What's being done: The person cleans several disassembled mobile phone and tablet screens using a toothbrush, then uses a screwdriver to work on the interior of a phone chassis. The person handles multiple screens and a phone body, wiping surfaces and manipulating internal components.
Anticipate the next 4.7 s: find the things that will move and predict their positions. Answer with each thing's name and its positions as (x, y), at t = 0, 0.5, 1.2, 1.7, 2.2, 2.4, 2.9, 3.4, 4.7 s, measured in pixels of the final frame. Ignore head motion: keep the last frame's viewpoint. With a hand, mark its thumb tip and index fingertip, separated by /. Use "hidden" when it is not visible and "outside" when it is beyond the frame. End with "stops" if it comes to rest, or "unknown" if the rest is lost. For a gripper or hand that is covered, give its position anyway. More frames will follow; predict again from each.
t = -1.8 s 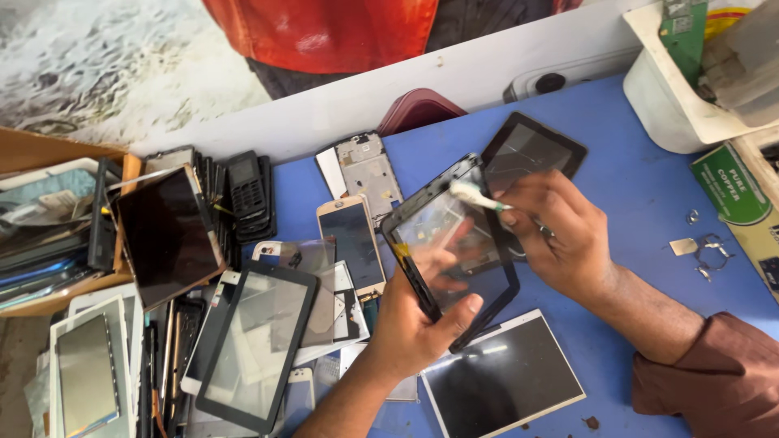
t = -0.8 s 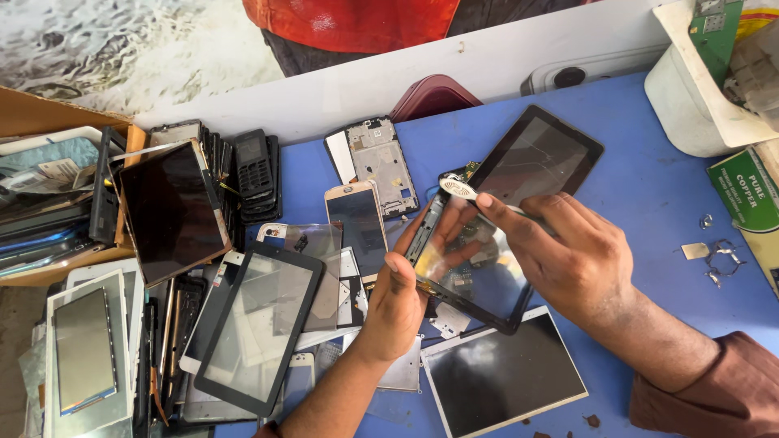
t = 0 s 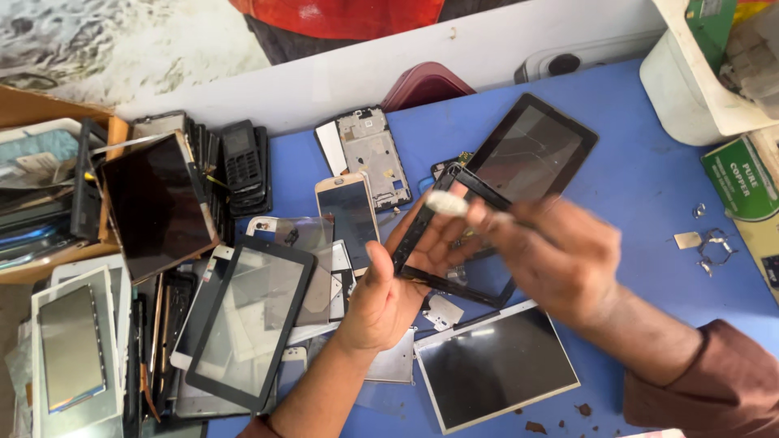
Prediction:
black-framed clear tablet touchscreen: (469, 237) (468, 232) (469, 229) (467, 225) (428, 208) (461, 218) (436, 200) (453, 205) (409, 155)
green and white toothbrush: (499, 219) (455, 270) (458, 274) (460, 274) (470, 263) (456, 273) (466, 264) (460, 267) (492, 240)
left hand: (368, 249)/(439, 191) (326, 233)/(428, 181) (357, 231)/(407, 173) (357, 236)/(418, 182) (316, 223)/(371, 166) (368, 231)/(403, 175) (335, 234)/(385, 168) (348, 228)/(381, 167) (367, 230)/(363, 172)
right hand: (476, 238)/(465, 227) (460, 288)/(432, 274) (458, 289)/(436, 275) (463, 293)/(438, 277) (470, 285)/(437, 263) (467, 298)/(426, 274) (468, 292)/(432, 265) (468, 290)/(424, 270) (485, 251)/(474, 240)

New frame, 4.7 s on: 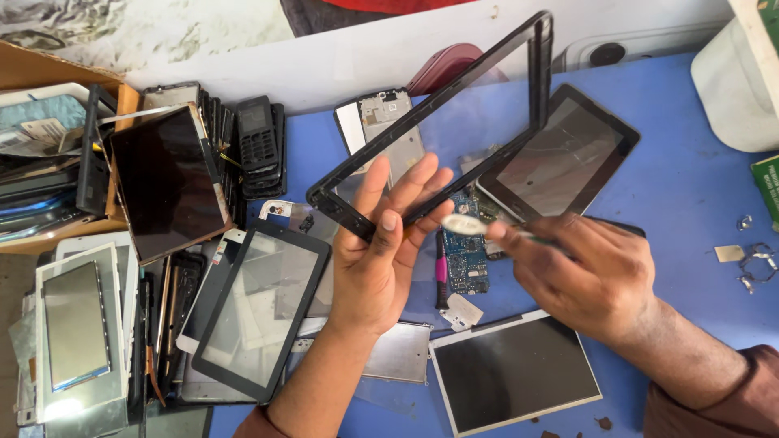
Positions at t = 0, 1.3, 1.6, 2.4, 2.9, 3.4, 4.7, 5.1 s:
black-framed clear tablet touchscreen: (441, 136) (450, 127) (442, 129) (425, 117) (422, 131) (420, 132) (392, 150) (439, 179)
green and white toothbrush: (523, 235) (519, 225) (515, 243) (515, 229) (511, 226) (513, 225) (546, 189) (597, 187)
left hand: (390, 218)/(386, 152) (381, 235)/(396, 177) (384, 233)/(396, 175) (367, 220)/(375, 154) (382, 213)/(405, 165) (379, 216)/(411, 174) (342, 215)/(380, 173) (372, 209)/(416, 185)
right hand: (513, 245)/(505, 233) (502, 244)/(489, 226) (502, 255)/(484, 235) (495, 240)/(500, 233) (504, 226)/(521, 227) (503, 230)/(526, 233) (544, 185)/(548, 168) (558, 188)/(552, 181)

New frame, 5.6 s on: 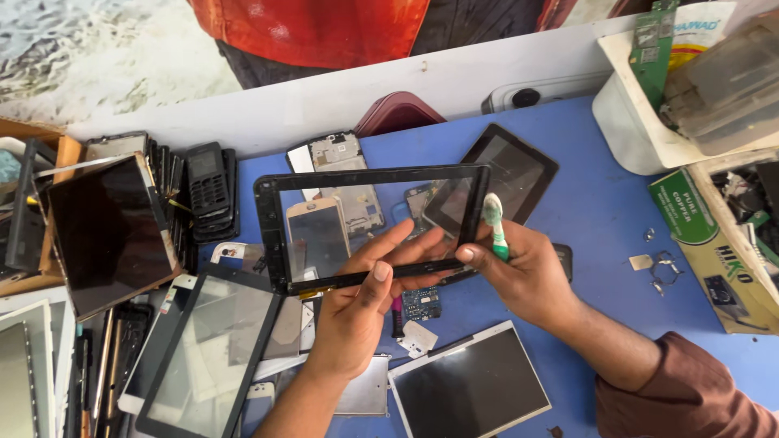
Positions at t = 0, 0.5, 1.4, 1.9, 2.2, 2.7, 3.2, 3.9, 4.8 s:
black-framed clear tablet touchscreen: (371, 227) (362, 222) (343, 219) (334, 214) (323, 209) (329, 213) (332, 216) (322, 212) (423, 270)
green and white toothbrush: (499, 243) (461, 270) (472, 258) (470, 267) (483, 247) (469, 251) (442, 284) (510, 226) (520, 208)
left hand: (381, 265)/(407, 219) (373, 267)/(401, 218) (349, 258)/(378, 215) (323, 244)/(356, 221) (349, 251)/(366, 237) (350, 247)/(375, 238) (344, 247)/(373, 238) (340, 247)/(365, 241) (421, 291)/(431, 307)
right hand: (465, 250)/(463, 247) (442, 283)/(452, 267) (451, 265)/(475, 249) (455, 290)/(473, 260) (454, 270)/(479, 248) (445, 271)/(469, 256) (439, 287)/(458, 263) (483, 235)/(506, 221) (484, 217)/(510, 207)

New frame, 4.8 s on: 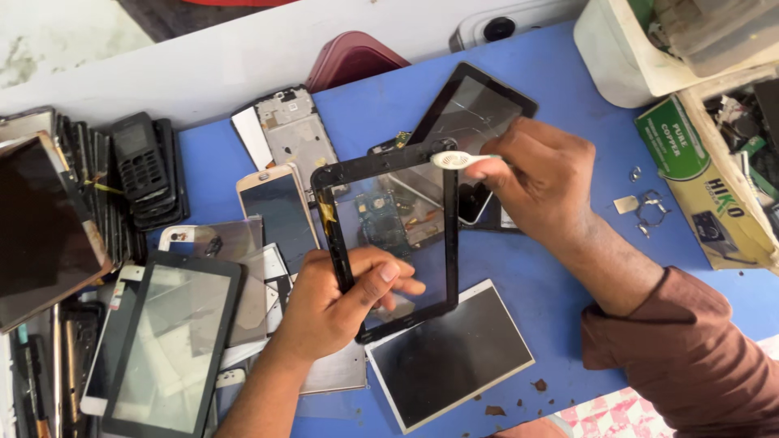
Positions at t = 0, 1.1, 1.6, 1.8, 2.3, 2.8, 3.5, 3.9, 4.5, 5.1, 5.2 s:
black-framed clear tablet touchscreen: (392, 237) (389, 242) (385, 234) (389, 237) (359, 222) (371, 221) (358, 225) (262, 173) (278, 188) (284, 191) (292, 189)
green and white toothbrush: (497, 159) (490, 157) (478, 158) (486, 157) (477, 159) (485, 145) (457, 161) (435, 198) (414, 226) (456, 171) (455, 170)
left hand: (390, 262)/(405, 276) (391, 261)/(404, 270) (390, 256)/(407, 267) (396, 262)/(412, 275) (355, 247)/(383, 253) (378, 250)/(396, 261) (345, 242)/(367, 261) (275, 210)/(318, 199) (310, 223)/(328, 186) (158, 298)/(322, 168) (141, 292)/(322, 170)
right hand: (457, 173)/(486, 159) (502, 158)/(462, 127) (490, 161)/(457, 133) (489, 164)/(452, 138) (493, 164)/(452, 131) (494, 154)/(466, 124) (450, 175)/(414, 157) (448, 204)/(398, 190) (432, 228)/(380, 225) (465, 183)/(415, 163) (467, 181)/(415, 160)

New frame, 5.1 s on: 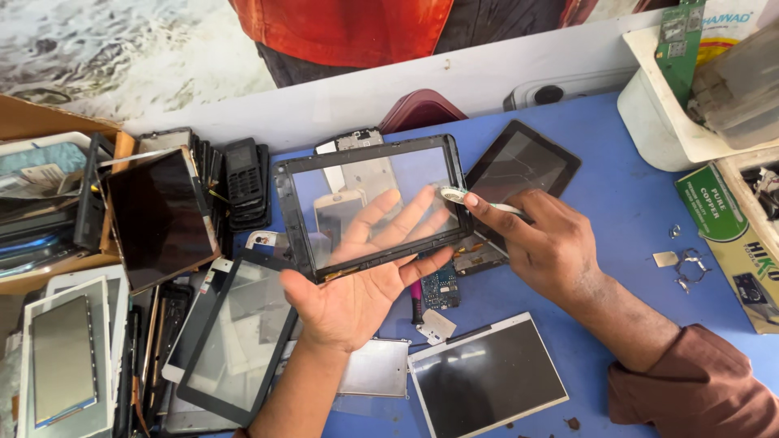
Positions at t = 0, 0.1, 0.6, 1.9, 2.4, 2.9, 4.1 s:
black-framed clear tablet touchscreen: (371, 207) (375, 207) (407, 200) (408, 175) (391, 173) (394, 178) (381, 179)
green and white toothbrush: (503, 208) (502, 208) (469, 241) (485, 218) (503, 204) (476, 239) (497, 226)
left hand: (276, 275)/(398, 193) (260, 271)/(397, 195) (320, 241)/(404, 190) (367, 256)/(403, 188) (337, 246)/(379, 187) (329, 239)/(377, 187) (316, 235)/(357, 191)
right hand: (509, 220)/(469, 198) (511, 219)/(468, 196) (483, 245)/(447, 232) (492, 232)/(471, 207) (500, 222)/(472, 192) (489, 240)/(456, 225) (492, 230)/(474, 212)

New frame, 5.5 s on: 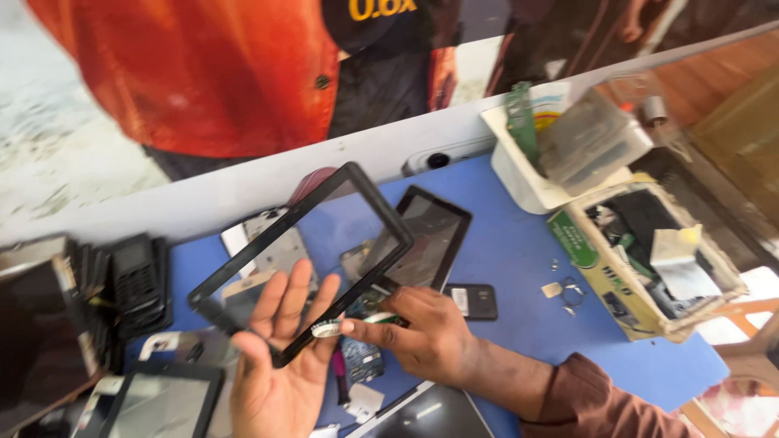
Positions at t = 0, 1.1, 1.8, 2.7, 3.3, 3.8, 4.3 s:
black-framed clear tablet touchscreen: (302, 262) (315, 263) (319, 261) hidden hidden hidden (314, 263)
green and white toothbrush: (377, 319) (393, 303) (407, 290) (413, 260) (420, 262) (417, 266) (394, 295)
left hand: (239, 341)/(281, 277) (254, 336)/(292, 274) (256, 330)/(297, 268) unknown
right hand: (391, 316)/(365, 311) (401, 304)/(376, 293) (415, 288)/(385, 278) (418, 264)/(402, 277) (413, 267)/(412, 275) (418, 276)/(414, 279) (407, 318)/(387, 308)

